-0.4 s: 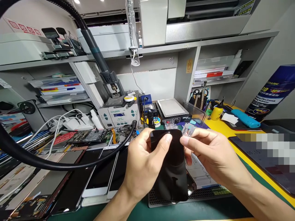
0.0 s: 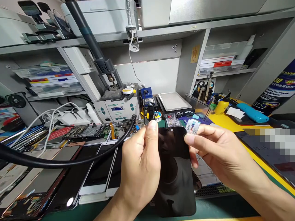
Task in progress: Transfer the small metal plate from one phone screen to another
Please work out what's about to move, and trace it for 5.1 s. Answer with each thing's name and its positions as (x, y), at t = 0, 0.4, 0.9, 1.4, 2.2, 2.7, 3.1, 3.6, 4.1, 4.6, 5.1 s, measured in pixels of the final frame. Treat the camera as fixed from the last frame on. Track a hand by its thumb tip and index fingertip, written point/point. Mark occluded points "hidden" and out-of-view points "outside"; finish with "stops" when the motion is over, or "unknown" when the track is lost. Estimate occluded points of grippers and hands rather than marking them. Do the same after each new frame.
phone screen with silver-edged backing: (173, 171) (174, 171) (174, 137) (158, 129) (149, 128) (147, 127) (148, 128) (150, 127) (163, 123) (169, 132) (180, 136)
razor blade: (192, 128) (191, 126) (198, 116) (203, 111) (171, 153) (175, 138) (178, 135) (183, 124) (190, 120) (189, 124) (204, 112)
left hand: (154, 124)/(146, 152) (151, 123)/(145, 151) (187, 145)/(159, 119) (159, 120)/(164, 115) (133, 113)/(160, 107) (132, 112)/(154, 106) (134, 113)/(154, 107) (140, 113)/(158, 110) (168, 131)/(154, 104) (164, 129)/(160, 119) (180, 134)/(180, 144)
right hand: (184, 136)/(190, 145) (183, 135)/(190, 145) (189, 120)/(193, 129) (198, 115)/(194, 123) (167, 167)/(181, 170) (176, 143)/(182, 153) (180, 136)/(177, 143) (189, 130)/(183, 129) (194, 121)/(191, 130) (192, 125)/(196, 137) (209, 115)/(209, 122)

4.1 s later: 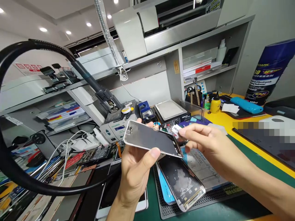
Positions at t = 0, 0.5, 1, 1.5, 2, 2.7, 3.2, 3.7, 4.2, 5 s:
phone screen with silver-edged backing: (152, 139) (161, 144) (171, 146) (170, 139) (173, 138) (173, 135) (177, 130) (179, 129) (180, 129) (177, 128)
razor blade: (177, 130) (177, 134) (185, 121) (170, 141) (171, 143) (171, 143) (174, 141) hidden hidden hidden
left hand: (156, 145)/(144, 123) (156, 142)/(153, 133) (169, 144)/(173, 153) (170, 149)/(176, 142) (169, 151)/(179, 143) (171, 154)/(180, 143) (165, 149)/(172, 134) (168, 152)/(174, 133) (169, 155)/(174, 136) (165, 149)/(176, 132)
right hand: (179, 130)/(180, 138) (178, 134)/(185, 144) (188, 124)/(191, 129) (172, 146)/(175, 152) (172, 149)/(178, 160) (170, 147)/(176, 162) (173, 145)/(176, 157) (173, 150)/(179, 159) (174, 153)/(181, 162) (171, 149)/(175, 158)

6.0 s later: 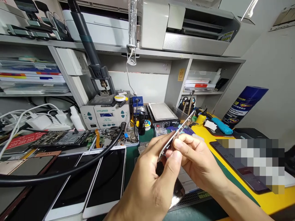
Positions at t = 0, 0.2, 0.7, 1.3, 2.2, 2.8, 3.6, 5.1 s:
phone screen with silver-edged backing: (177, 134) (171, 139) (167, 141) (172, 152) (167, 148) (166, 149) (172, 146) (173, 147)
razor blade: hidden hidden (173, 136) (179, 142) (176, 141) (171, 142) hidden hidden
left hand: (180, 151)/(184, 153) (173, 151)/(177, 172) (167, 148)/(172, 163) (171, 162)/(182, 166) (167, 152)/(176, 167) (164, 144)/(171, 165) (168, 157)/(185, 149) (168, 160)/(186, 150)
right hand: (173, 141)/(174, 149) (172, 139)/(169, 145) (173, 141)/(172, 149) (178, 147)/(180, 156) (178, 147)/(181, 159) (172, 147)/(174, 159) (174, 149)/(174, 162) (176, 150)/(178, 151)

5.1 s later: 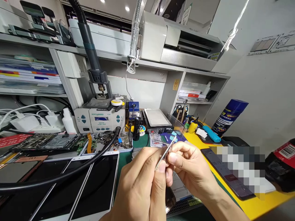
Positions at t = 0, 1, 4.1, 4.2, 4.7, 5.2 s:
phone screen with silver-edged backing: (166, 153) (171, 153) (168, 149) (168, 149) (168, 148) (172, 151)
left hand: (161, 166)/(177, 156) (161, 174)/(172, 150) (156, 168)/(170, 153) (156, 168)/(170, 153) (157, 169)/(171, 152) (159, 169)/(170, 150)

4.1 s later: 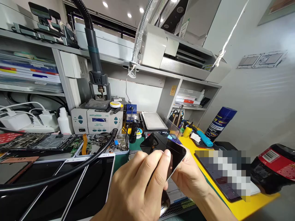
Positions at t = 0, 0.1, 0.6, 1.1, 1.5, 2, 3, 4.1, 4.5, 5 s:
phone screen with silver-edged backing: (165, 151) (165, 151) (165, 150) (168, 152) (156, 148) (146, 148) (140, 161) (152, 150) (164, 130) (162, 129)
razor blade: hidden hidden hidden hidden (161, 150) (182, 133) hidden hidden hidden hidden
left hand: (153, 169)/(167, 154) (153, 169)/(167, 154) (154, 170)/(168, 153) (156, 169)/(167, 151) (151, 154)/(163, 152) (134, 136)/(132, 151) (135, 136)/(130, 146) (141, 140)/(143, 138) (146, 145)/(147, 141) (146, 144)/(147, 143)

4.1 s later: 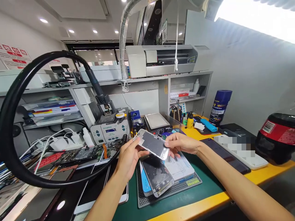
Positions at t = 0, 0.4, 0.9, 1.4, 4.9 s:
phone screen with silver-edged backing: (153, 144) (164, 126) (163, 126) (166, 126) (166, 127)
right hand: (163, 143)/(168, 150) (170, 128)/(169, 131) (170, 127)/(169, 128) (171, 124)/(170, 126) (170, 128)/(169, 130)

